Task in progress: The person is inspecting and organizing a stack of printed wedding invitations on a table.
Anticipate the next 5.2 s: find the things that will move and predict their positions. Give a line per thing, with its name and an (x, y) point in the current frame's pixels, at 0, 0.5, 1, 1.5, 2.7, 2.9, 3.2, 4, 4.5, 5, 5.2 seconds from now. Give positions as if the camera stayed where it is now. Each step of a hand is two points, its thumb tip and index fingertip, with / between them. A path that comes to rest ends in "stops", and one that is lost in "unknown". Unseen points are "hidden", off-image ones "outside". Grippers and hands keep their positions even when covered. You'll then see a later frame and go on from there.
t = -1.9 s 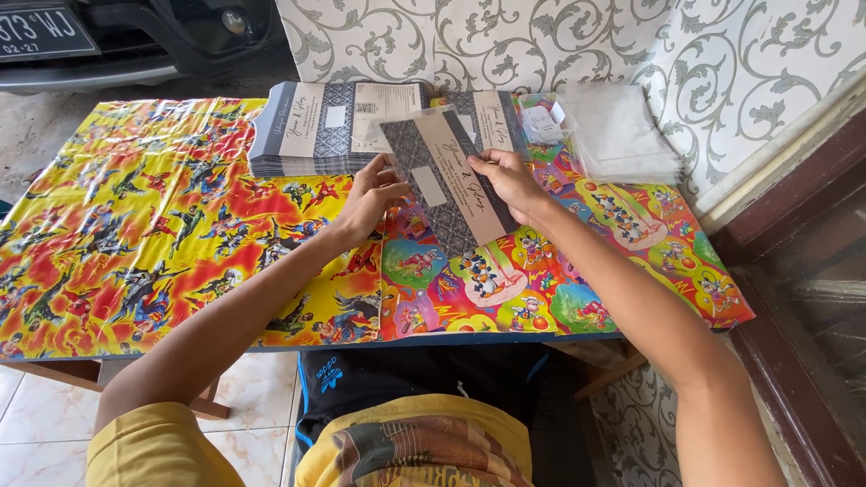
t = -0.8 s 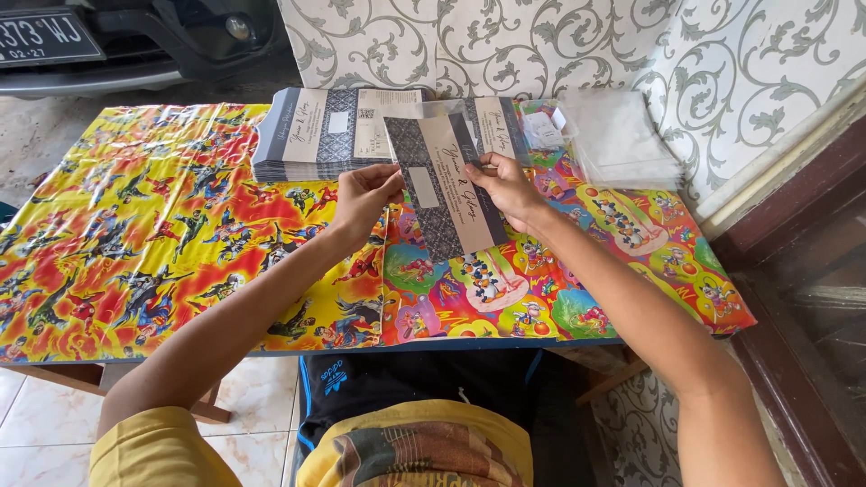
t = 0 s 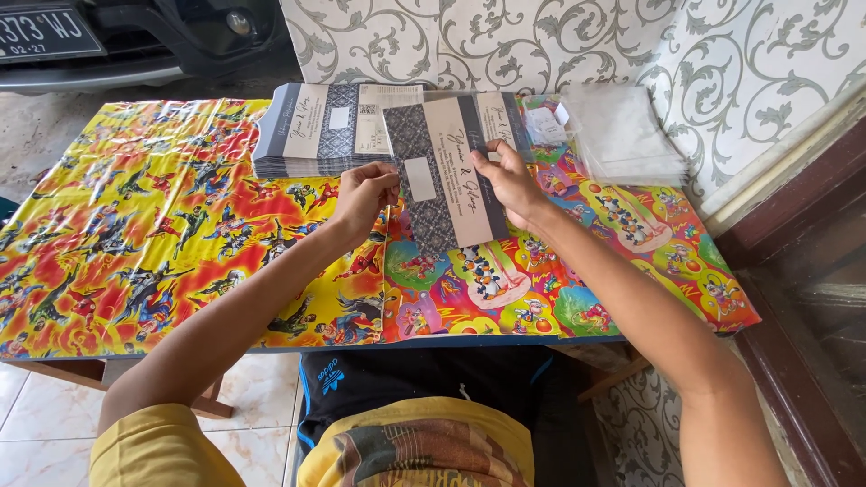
grey and cream wedding invitation in clear sleeve: (445, 173) (439, 188) (438, 188) (437, 180) (447, 178) (444, 180) (444, 176) (430, 175) (424, 177) stops
left hand: (396, 181)/(403, 177) (394, 171)/(393, 159) (390, 175)/(388, 165) (393, 177)/(388, 164) (403, 185)/(406, 188) (402, 189)/(409, 192) (402, 187)/(401, 179) (414, 184)/(399, 147) (417, 187)/(418, 168) (405, 204)/(402, 205) (416, 200)/(419, 196)
right hand: (477, 152)/(479, 152) (466, 167)/(466, 169) (471, 169)/(472, 155) (470, 158)/(468, 159) (477, 166)/(479, 159) (476, 161)/(479, 152) (480, 162)/(484, 153) (446, 177)/(462, 166) (459, 167)/(476, 166) (460, 155)/(466, 169) (455, 161)/(468, 173)

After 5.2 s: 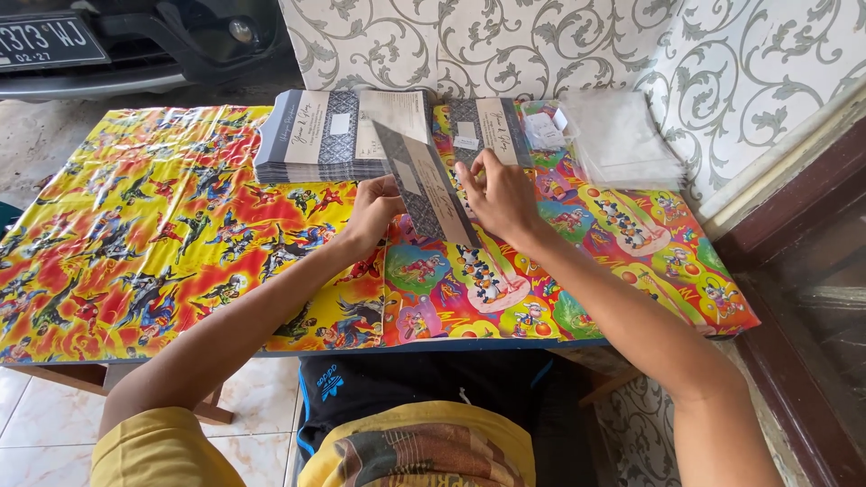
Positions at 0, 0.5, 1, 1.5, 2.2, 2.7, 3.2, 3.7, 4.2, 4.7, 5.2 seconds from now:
grey and cream wedding invitation in clear sleeve: (425, 187) (428, 184) (422, 164) (419, 149) (419, 150) (417, 152) (415, 155) (404, 160) (425, 169) stops
left hand: (417, 204)/(420, 201) (416, 207)/(422, 205) (423, 209)/(420, 206) (428, 208)/(423, 209) (422, 198)/(423, 204) (400, 215)/(405, 192) (408, 203)/(411, 198) (411, 216)/(408, 214) (430, 226)/(426, 223) (417, 206)/(438, 204) (418, 205)/(423, 202)
right hand: (455, 166)/(469, 178) (437, 268)/(432, 178) (440, 229)/(448, 191) (443, 203)/(458, 195) (442, 210)/(456, 192) (457, 206)/(456, 204) (456, 197)/(456, 196) (457, 202)/(464, 202) (461, 226)/(459, 216) (546, 128)/(543, 119) (529, 138)/(540, 136)

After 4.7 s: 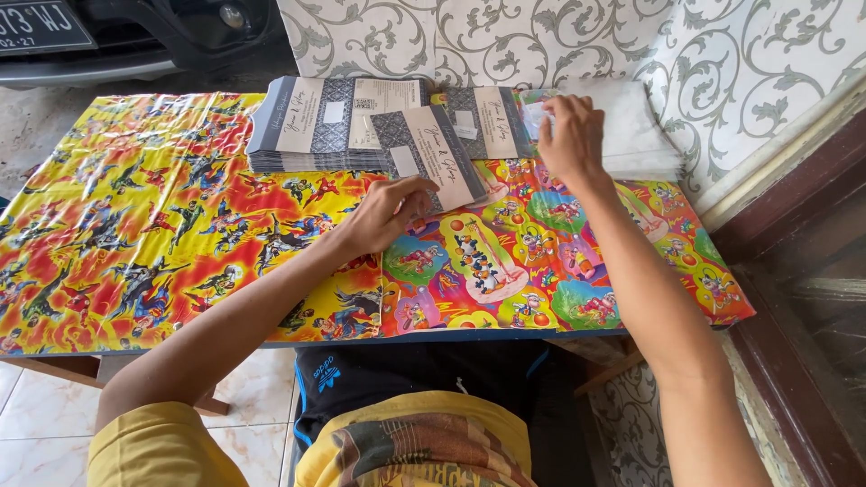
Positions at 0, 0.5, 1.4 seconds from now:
left hand: (417, 196)/(438, 194) (417, 196)/(423, 193) (417, 201)/(421, 197)
right hand: (546, 119)/(544, 109) (529, 128)/(540, 127) (531, 126)/(545, 121)

